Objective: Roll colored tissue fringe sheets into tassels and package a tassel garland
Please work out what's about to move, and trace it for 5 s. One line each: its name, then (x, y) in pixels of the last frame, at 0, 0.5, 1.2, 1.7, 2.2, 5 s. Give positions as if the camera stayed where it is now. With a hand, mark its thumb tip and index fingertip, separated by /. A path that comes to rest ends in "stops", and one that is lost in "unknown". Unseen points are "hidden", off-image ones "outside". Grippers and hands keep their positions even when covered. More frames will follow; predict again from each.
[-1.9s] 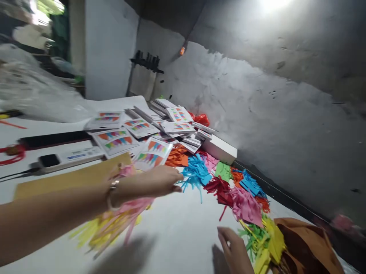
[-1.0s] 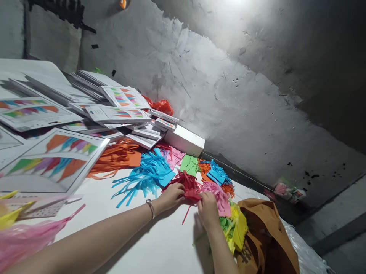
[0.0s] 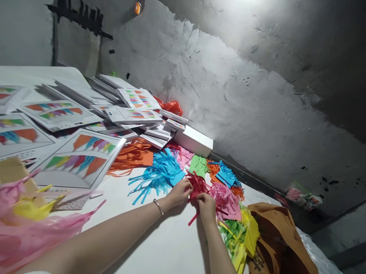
red tissue fringe sheet: (196, 189) (197, 189) (196, 188) (197, 190) (197, 190) outside
left hand: (195, 191)/(193, 191) (196, 200)/(195, 201) (197, 203)/(193, 203) (196, 197)/(193, 199) (193, 199)/(195, 201) outside/(260, 273)
right hand: (196, 194)/(198, 193) (199, 194)/(200, 193) (192, 199)/(195, 198) (196, 195)/(199, 195) (197, 195)/(199, 194) outside

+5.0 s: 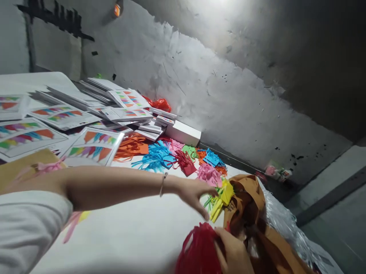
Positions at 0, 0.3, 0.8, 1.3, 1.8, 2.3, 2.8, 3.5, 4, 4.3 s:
red tissue fringe sheet: (200, 250) (194, 263) outside outside outside outside outside outside outside outside
left hand: (205, 214)/(217, 197) (194, 242)/(208, 241) (170, 259)/outside outside outside/(134, 264) outside outside outside outside outside
right hand: (214, 242)/(207, 241) (212, 251)/(203, 252) outside outside outside outside unknown

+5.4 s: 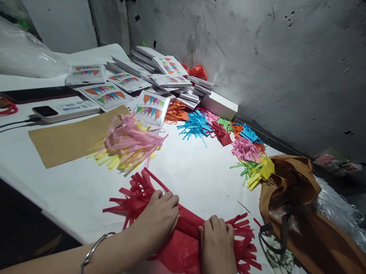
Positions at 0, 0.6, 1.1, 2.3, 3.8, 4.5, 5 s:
red tissue fringe sheet: (184, 242) (180, 239) (180, 243) (180, 243) (185, 253) (186, 233) (187, 221)
red tissue fringe tassel: hidden hidden hidden hidden hidden (235, 197) outside
left hand: (175, 212)/(172, 222) (178, 212)/(181, 211) (175, 222)/(168, 220) (175, 217)/(174, 222) (187, 227)/(180, 230) unknown
right hand: (205, 225)/(201, 230) (197, 231)/(190, 238) (199, 234)/(193, 240) (201, 228)/(192, 236) (201, 234)/(191, 237) (278, 227)/(275, 222) outside

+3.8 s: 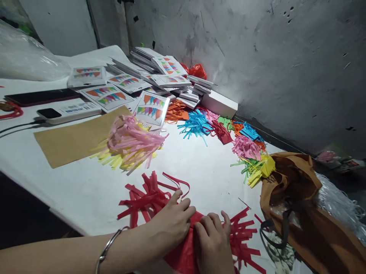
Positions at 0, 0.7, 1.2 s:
red tissue fringe sheet: (188, 247) (189, 229) (189, 217)
red tissue fringe tassel: hidden (235, 194) outside
right hand: (203, 230)/(193, 233) (277, 221)/(275, 217) outside

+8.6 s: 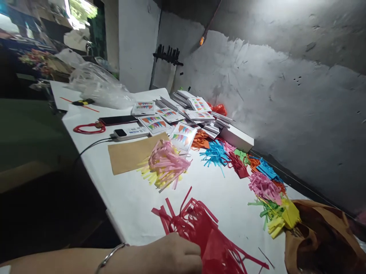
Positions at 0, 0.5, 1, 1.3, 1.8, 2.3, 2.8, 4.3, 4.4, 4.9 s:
red tissue fringe sheet: (210, 242) (215, 240) (218, 247) (225, 249) (224, 253) (224, 246) (226, 246) (216, 242) (217, 245) (217, 251)
red tissue fringe tassel: hidden (165, 150) (149, 149) stops
left hand: (187, 265)/(191, 271) (180, 143)/(183, 140) (202, 231)/(212, 212) (199, 268)/(211, 267) (195, 259)/(205, 259) (193, 248)/(196, 259) (198, 234)/(198, 243) (195, 243)/(194, 244) (197, 252)/(199, 249) (194, 251)/(191, 257)

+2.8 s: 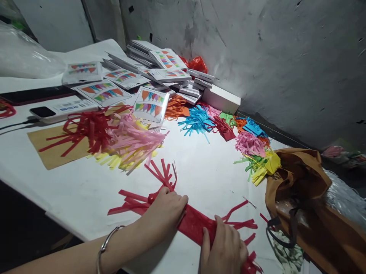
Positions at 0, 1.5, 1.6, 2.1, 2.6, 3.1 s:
red tissue fringe sheet: (196, 225) (182, 224) (182, 228) (184, 233) (182, 230) (182, 235)
left hand: (179, 206)/(180, 213) (176, 214)/(176, 215) (179, 221)/(179, 219) (176, 222)/(172, 228) (177, 224)/(174, 231) (178, 224)/(174, 230)
right hand: (212, 228)/(215, 217) (198, 234)/(189, 229) (196, 234)/(186, 233) (204, 235)/(199, 237) (194, 235)/(185, 236) (201, 235)/(192, 238)

